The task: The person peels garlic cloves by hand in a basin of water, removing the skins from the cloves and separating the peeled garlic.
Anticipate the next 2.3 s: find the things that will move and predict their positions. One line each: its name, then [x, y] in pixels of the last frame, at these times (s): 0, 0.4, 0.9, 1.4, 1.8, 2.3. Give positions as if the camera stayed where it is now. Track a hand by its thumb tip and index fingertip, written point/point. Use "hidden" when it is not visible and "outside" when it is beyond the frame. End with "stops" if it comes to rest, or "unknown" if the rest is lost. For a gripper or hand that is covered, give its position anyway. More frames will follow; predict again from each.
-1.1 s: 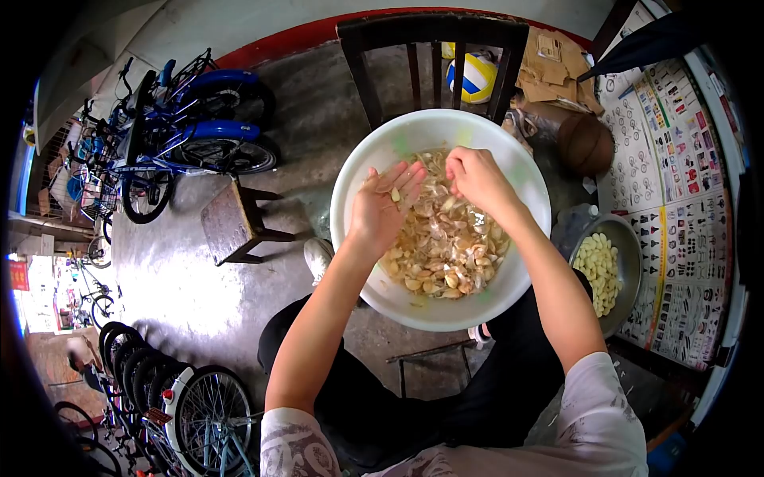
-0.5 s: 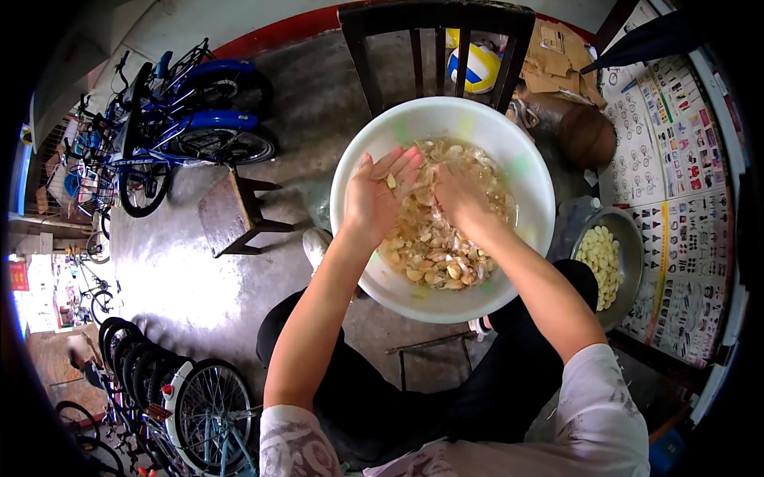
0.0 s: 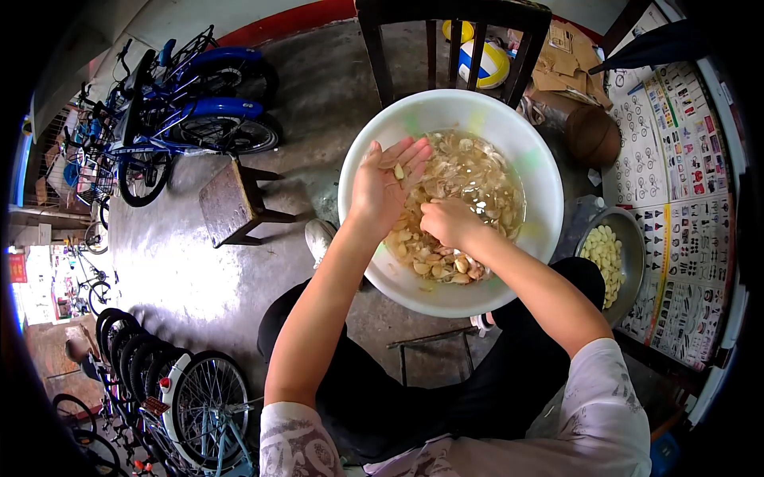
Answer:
peeled garlic clove: [399, 172] [400, 169] [402, 171] [457, 152] [512, 134] hidden
garlic clove: hidden [431, 211] [449, 171] [444, 162] [512, 143] hidden
left hand: [375, 143]/[411, 141] [375, 141]/[412, 138] [379, 140]/[412, 138] [394, 143]/[419, 140] [423, 153]/[429, 137] [419, 177]/[427, 159]
right hand: [429, 222]/[436, 227] [435, 213]/[439, 212] [427, 175]/[429, 175] [425, 167]/[425, 164] [505, 123]/[511, 143] [600, 267]/[597, 269]

